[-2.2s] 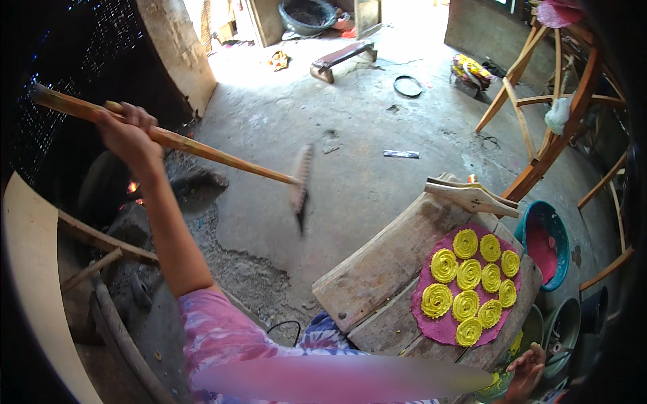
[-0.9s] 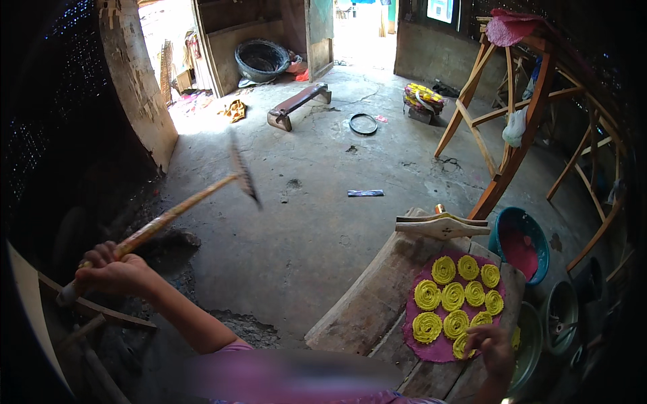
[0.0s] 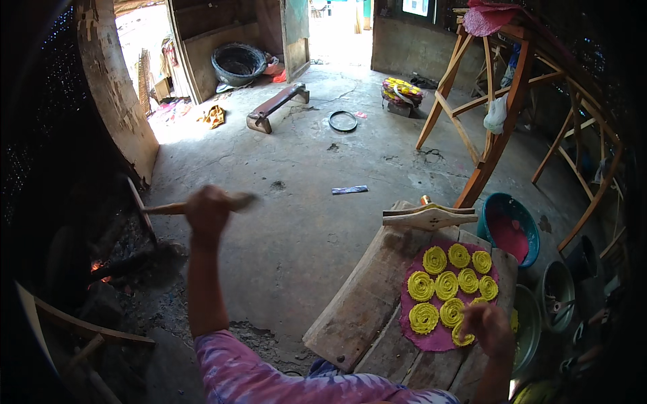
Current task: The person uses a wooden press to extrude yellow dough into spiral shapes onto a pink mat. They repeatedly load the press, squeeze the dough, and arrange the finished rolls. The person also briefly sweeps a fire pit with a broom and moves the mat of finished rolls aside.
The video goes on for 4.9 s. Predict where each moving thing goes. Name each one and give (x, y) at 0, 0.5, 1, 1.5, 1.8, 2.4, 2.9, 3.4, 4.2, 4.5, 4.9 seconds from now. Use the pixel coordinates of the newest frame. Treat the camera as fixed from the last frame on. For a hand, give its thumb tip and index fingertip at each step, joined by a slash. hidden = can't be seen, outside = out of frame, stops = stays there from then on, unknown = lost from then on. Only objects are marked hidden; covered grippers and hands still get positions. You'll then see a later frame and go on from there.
broom with wooden handle: (182, 208) (296, 212) (320, 160) (215, 210) (162, 218) (253, 221) (220, 283) (103, 357) (185, 354) (177, 332) (193, 354)
left hand: (233, 190)/(218, 198) (360, 247)/(354, 243) (362, 185)/(351, 187) (221, 208)/(218, 216) (195, 195)/(190, 208) (200, 188)/(211, 211) (139, 248)/(152, 270) unknown
right hand: (491, 311)/(462, 309) (357, 261)/(352, 276) (363, 225)/(374, 219) (400, 278)/(400, 270) (492, 278)/(482, 276) (522, 306)/(506, 302) (527, 316)/(514, 312) (523, 310)/(508, 305) (506, 320)/(501, 317) (495, 316)/(494, 318) (483, 320)/(490, 322)

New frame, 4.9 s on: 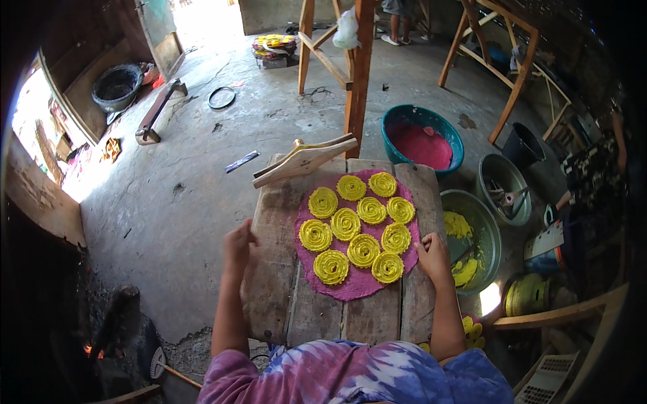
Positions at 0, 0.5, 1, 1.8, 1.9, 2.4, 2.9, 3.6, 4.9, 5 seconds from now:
pink mat full of yellow spirals: (357, 231) (358, 233) (355, 232) (197, 275) (200, 280) (221, 285) (213, 280) stops
round pink mat: hidden hidden hidden hidden hidden hidden hidden outside outside (500, 368)
left hand: (248, 225)/(250, 228) (304, 215)/(297, 214) (306, 209)/(305, 211) (169, 287)/(170, 289) (177, 292)/(179, 294) (196, 310)/(194, 310) (174, 289)/(177, 289) (314, 221)/(315, 211) (398, 277)/(408, 270) (400, 279)/(410, 271)
right hand: (417, 245)/(426, 244) (418, 238)/(423, 237) (416, 220)/(417, 224) (212, 237)/(216, 240) (217, 245)/(220, 245) (230, 249)/(231, 249) (297, 241)/(296, 238) (450, 383)/(448, 386) (462, 398)/(459, 401) (489, 362)/(487, 361)

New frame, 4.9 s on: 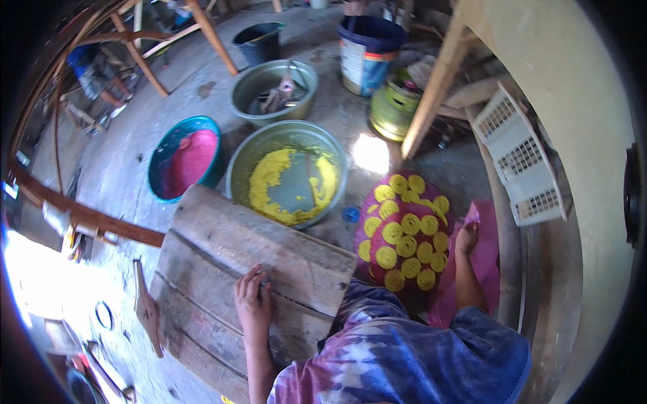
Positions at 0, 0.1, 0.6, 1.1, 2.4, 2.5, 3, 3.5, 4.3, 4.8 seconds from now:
round pink mat: (473, 247) (451, 189) (187, 261) (213, 289) (224, 285) stops
wooden press half with metal barrel: (146, 308) (146, 308) (149, 323) (119, 311) (189, 328) (195, 332) (187, 325) (204, 330) (188, 341) outside
wooden press half with white plunger: (151, 310) (151, 310) (155, 324) (123, 307) (177, 320) (181, 324) (175, 318) (196, 321) (172, 337) outside
left hand: (267, 286)/(263, 275) (269, 286)/(264, 275) (151, 296)/(128, 291) (137, 312)/(114, 314) (136, 358)/(145, 353) (137, 362)/(146, 358) (131, 356)/(143, 355) (141, 355)/(153, 354) (121, 389)/(132, 392) unknown
right hand: (468, 223)/(470, 224) (437, 192)/(437, 191) (221, 313)/(217, 307) (231, 337)/(216, 311) (174, 312)/(217, 308) (176, 317)/(219, 313) (174, 312)/(218, 306) (196, 312)/(238, 310) (188, 337)/(210, 355) (238, 320)/(235, 313)

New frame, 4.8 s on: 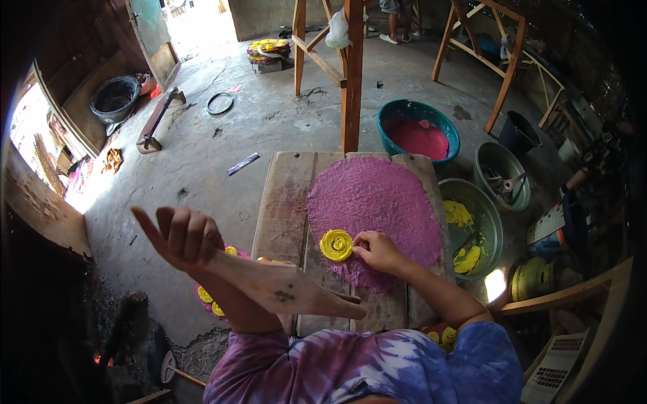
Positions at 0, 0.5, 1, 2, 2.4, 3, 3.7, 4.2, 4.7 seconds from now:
wooden press half with metal barrel: (278, 278) (278, 284) (355, 244) (336, 184) (337, 111) (376, 127) (380, 131) (381, 131) (381, 141)
wooden press half with white plunger: (281, 290) (284, 299) (362, 236) (468, 198) (417, 149) (406, 189) (412, 188) (414, 186) (415, 192)
dough spatula: (464, 244) (464, 244) (464, 244) (464, 244) (464, 244) (466, 243) (468, 234) stops
left hand: (135, 208)/(164, 239) (126, 216)/(164, 254) (376, 256)/(380, 234) (365, 207)/(360, 194) (352, 131)/(358, 115) (392, 144)/(389, 134) (399, 150)/(393, 145) (395, 150)/(392, 145) (400, 151)/(395, 155)
right hand: (355, 250)/(356, 244) (355, 248)/(354, 239) (407, 258)/(406, 256) (488, 128)/(491, 120) (467, 170)/(455, 170) (456, 248)/(458, 242) (465, 251)/(464, 248) (466, 237)/(461, 230) (466, 239)/(464, 233)

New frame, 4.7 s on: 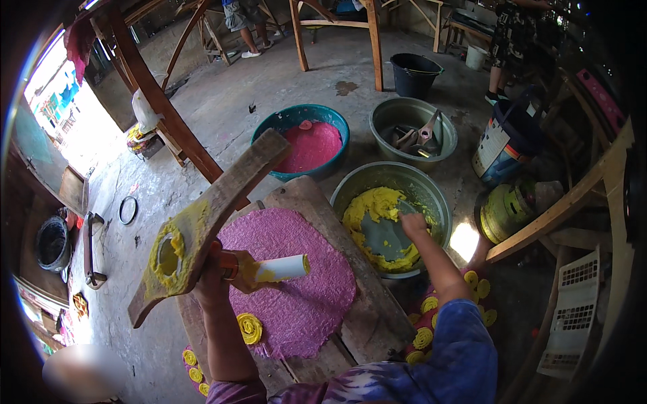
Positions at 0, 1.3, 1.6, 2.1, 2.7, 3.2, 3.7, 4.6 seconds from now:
wooden press half with metal barrel: (184, 247) (167, 259) (169, 244) (231, 231) (201, 259) (175, 259) (179, 268) (189, 246)
wooden press half with white plunger: (257, 272) (243, 278) (238, 280) (187, 297) (143, 291) (142, 301) (148, 313) hidden
dough spatula: (400, 210) (423, 245) (417, 224) (168, 230) (174, 321) (143, 359) (174, 360) (112, 281)
lump of yellow dough: hidden (409, 248) (391, 208) (196, 108) (197, 242) (157, 274) (159, 290) (185, 235)
left hand: (209, 244)/(213, 246) (194, 262)/(189, 247) (201, 250)/(196, 237) (259, 222)/(236, 199) (204, 245)/(180, 235) (198, 254)/(170, 237) (200, 266)/(177, 248) (204, 234)/(183, 224)
right hand: (405, 219)/(401, 213) (425, 249)/(426, 249) (433, 231)/(432, 231) (287, 232)/(275, 192) (271, 247)/(245, 226) (293, 262)/(244, 241) (291, 282)/(256, 262) (247, 270)/(221, 236)

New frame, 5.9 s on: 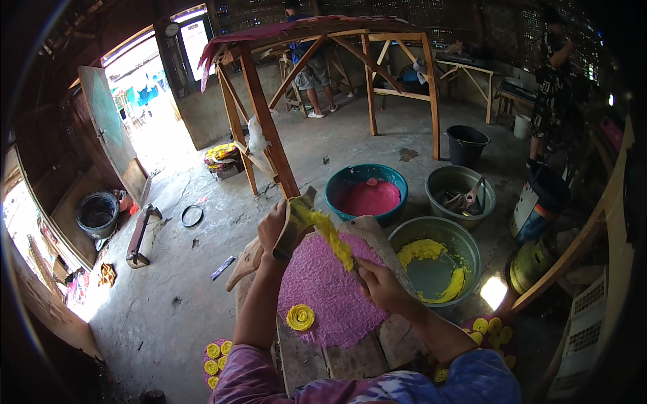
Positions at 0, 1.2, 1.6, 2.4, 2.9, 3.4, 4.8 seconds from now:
wooden press half with metal barrel: (294, 222) (301, 285) (305, 313) (274, 274) (283, 271) (279, 263) (283, 250)
wooden press half with white plunger: (249, 261) (386, 265) (319, 296) (295, 236) (284, 249) (278, 244) (290, 234)
left hand: (304, 217)/(289, 207) (318, 285)/(313, 269) (348, 332)/(352, 313) (204, 208)/(238, 183) (227, 245)/(234, 234) (218, 240)/(225, 230) (270, 265)/(279, 264)
right hand: (364, 269)/(355, 257) (384, 272)/(378, 234) (342, 334)/(329, 278) (355, 246)/(322, 297) (302, 251)/(313, 271) (292, 245)/(313, 266) (318, 250)/(322, 260)

